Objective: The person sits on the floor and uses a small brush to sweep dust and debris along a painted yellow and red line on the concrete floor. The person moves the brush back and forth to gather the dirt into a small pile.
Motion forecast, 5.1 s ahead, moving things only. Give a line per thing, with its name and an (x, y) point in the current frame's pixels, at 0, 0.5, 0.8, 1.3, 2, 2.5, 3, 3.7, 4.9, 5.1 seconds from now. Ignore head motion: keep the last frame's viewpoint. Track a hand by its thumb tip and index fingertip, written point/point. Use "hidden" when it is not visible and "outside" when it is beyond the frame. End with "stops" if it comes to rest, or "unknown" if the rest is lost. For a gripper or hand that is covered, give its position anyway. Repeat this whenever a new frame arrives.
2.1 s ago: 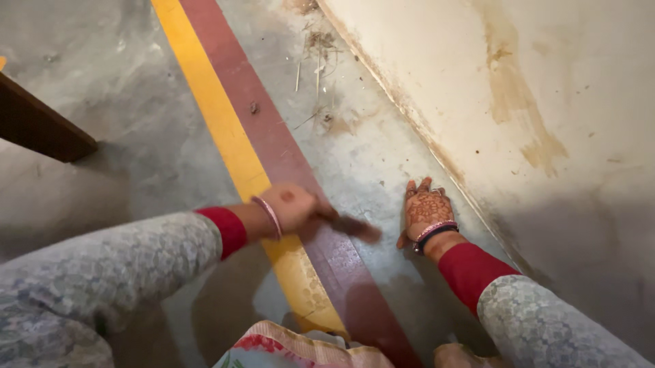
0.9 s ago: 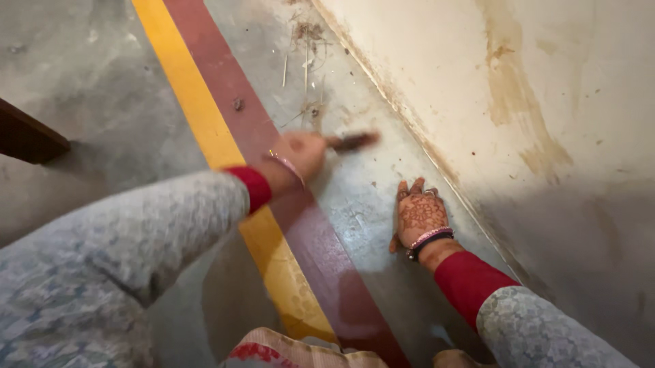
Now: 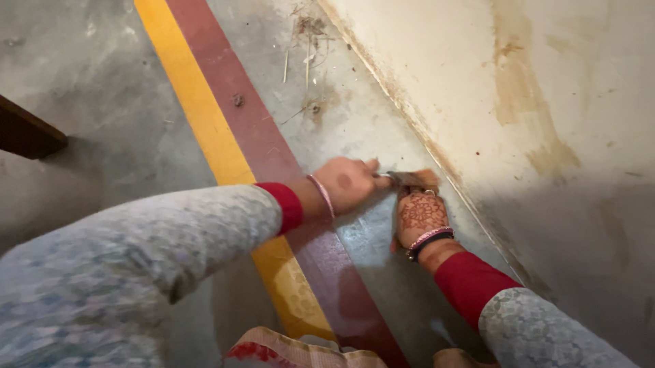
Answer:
small paintbrush with dark handle: (405, 179) (370, 108) (348, 140) (334, 217) (309, 187) (314, 288) (318, 283) (318, 224) (314, 126) (339, 130)
left hand: (368, 171)/(369, 168) (334, 120)/(341, 124) (321, 137)/(331, 136) (294, 197)/(318, 195) (282, 179)/(292, 176) (292, 260)/(303, 259) (297, 238)/(306, 239) (292, 197)/(298, 203) (296, 126)/(295, 130) (307, 138)/(319, 132)
right hand: (397, 249)/(408, 180) (395, 250)/(405, 178) (398, 252)/(408, 180) (400, 251)/(409, 179) (405, 251)/(386, 176) (401, 237)/(397, 172) (395, 246)/(399, 169) (403, 251)/(401, 170) (394, 250)/(395, 169) (396, 250)/(395, 169)

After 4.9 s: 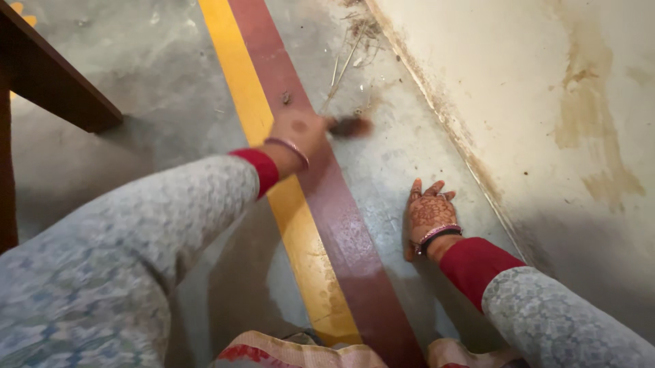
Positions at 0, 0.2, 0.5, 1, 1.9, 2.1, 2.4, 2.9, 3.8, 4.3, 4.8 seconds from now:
small paintbrush with dark handle: (345, 127) (370, 132) (331, 145) (314, 217) (336, 235) (299, 274) (262, 162) (305, 193) (359, 195) (324, 144) (359, 197)
left hand: (327, 125)/(326, 129) (336, 138)/(349, 133) (311, 150)/(315, 148) (287, 208)/(303, 206) (293, 228)/(313, 226) (274, 248)/(286, 241) (235, 157)/(247, 153) (284, 180)/(286, 183) (327, 209)/(327, 212) (312, 172)/(317, 172) (332, 198)/(321, 202)
right hand: (413, 260)/(423, 177) (415, 260)/(423, 177) (416, 261)/(423, 179) (415, 251)/(424, 173) (414, 248)/(420, 172) (415, 248)/(421, 172) (412, 249)/(420, 172) (413, 248)/(417, 173) (415, 250)/(418, 173) (413, 247)/(413, 173) (428, 195)/(440, 165)

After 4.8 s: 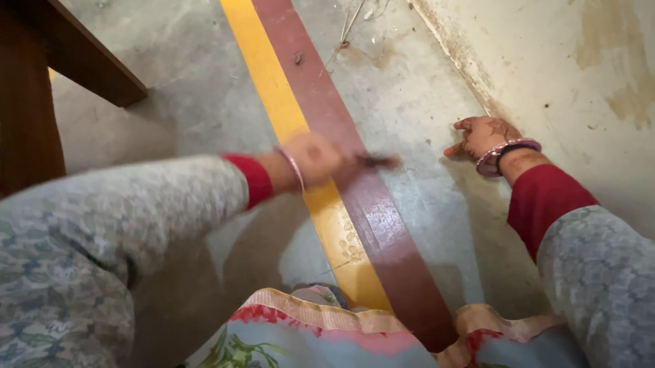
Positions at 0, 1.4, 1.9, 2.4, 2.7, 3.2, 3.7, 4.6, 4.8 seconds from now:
small paintbrush with dark handle: (372, 160) (396, 122) (461, 220) (485, 220) (494, 191) (462, 204) (373, 93) (418, 229) (385, 152)
left hand: (345, 162)/(335, 167) (392, 132)/(375, 139) (431, 211)/(424, 215) (429, 210)/(441, 207) (457, 189)/(478, 187) (409, 188)/(432, 195) (359, 123)/(372, 119) (382, 219)/(382, 216) (358, 154)/(380, 150)
right hand: (446, 158)/(458, 127) (467, 91)/(487, 82) (467, 88)/(481, 86) (471, 94)/(478, 90) (469, 106)/(477, 97) (466, 105)/(477, 95) (472, 113)/(470, 107) (424, 113)/(433, 99) (414, 103)/(416, 75)

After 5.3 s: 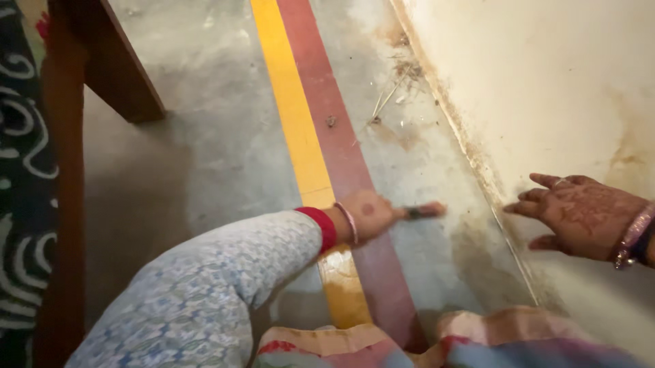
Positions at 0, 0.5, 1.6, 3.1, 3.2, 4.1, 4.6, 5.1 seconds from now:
small paintbrush with dark handle: (420, 212) (408, 65) (377, 140) (371, 154) (372, 133) (347, 147) (342, 154) (329, 187)
small grey dust clump: (331, 122) (331, 122) (331, 122) (331, 122) (331, 122) (331, 122) (331, 122) (296, 172)
left hand: (390, 215)/(399, 212) (388, 116)/(396, 103) (433, 262)/(436, 252) (410, 248)/(415, 240) (374, 236)/(376, 220) (350, 225)/(348, 201) (321, 207)/(310, 193) (275, 161)/(267, 161)
right hand: (524, 246)/(512, 203) (402, 101)/(393, 115) (398, 145)/(393, 140) (396, 157)/(386, 147) (396, 140)/(386, 127) (369, 138)/(354, 139) (376, 148)/(359, 144) (367, 174)/(348, 169)

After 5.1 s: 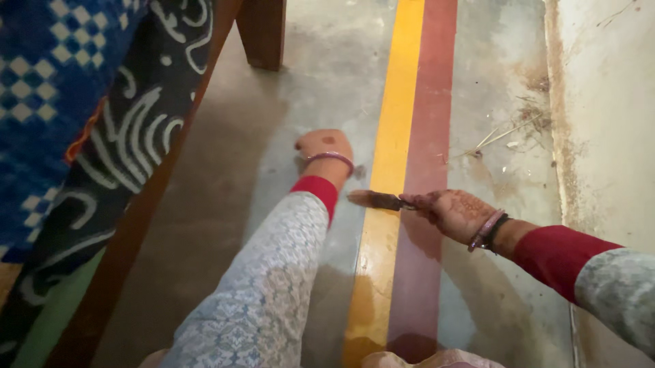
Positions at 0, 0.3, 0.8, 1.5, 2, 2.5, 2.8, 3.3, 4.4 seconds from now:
small paintbrush with dark handle: (383, 200) (442, 149) (360, 207) (329, 244) (404, 161) (406, 186) (382, 210) (429, 175) (373, 234)
small grey dust clump: (359, 171) (405, 145) (309, 205) (399, 91) stops
left hand: (337, 149)/(329, 146) (282, 139)/(268, 137) (283, 142)/(275, 143) (282, 149)/(270, 141) (281, 148)/(268, 138) (281, 148)/(269, 139) (281, 149)/(268, 138) (282, 149)/(269, 140) (287, 152)/(277, 142)
right hand: (430, 206)/(410, 191) (471, 169)/(457, 152) (402, 214)/(384, 201) (377, 241)/(351, 230) (444, 180)/(430, 172) (451, 197)/(429, 185) (437, 223)/(414, 208) (464, 194)/(451, 181) (419, 230)/(401, 222)

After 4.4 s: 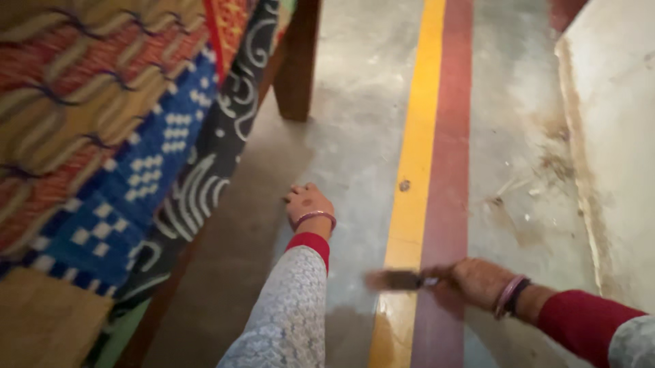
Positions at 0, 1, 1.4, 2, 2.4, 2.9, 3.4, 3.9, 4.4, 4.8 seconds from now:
small paintbrush with dark handle: (400, 280) (326, 186) (262, 208) (251, 197) (274, 140) (298, 113) (321, 60) (293, 56) (300, 97) (304, 84)
left hand: (316, 197)/(307, 187) (325, 215)/(319, 211) (271, 226)/(272, 229) (257, 211)/(257, 217) (283, 154)/(281, 148) (312, 140)/(304, 126) (318, 112)/(308, 81) (304, 115)/(298, 79) (304, 121)/(300, 94) (314, 104)/(310, 95)
right hand: (446, 278)/(428, 269) (399, 271)/(386, 240) (414, 271)/(406, 229) (430, 271)/(404, 217) (420, 261)/(401, 213) (424, 270)/(398, 218) (423, 265)/(395, 214) (414, 255)/(393, 214) (415, 259)/(395, 212) (419, 251)/(396, 210)

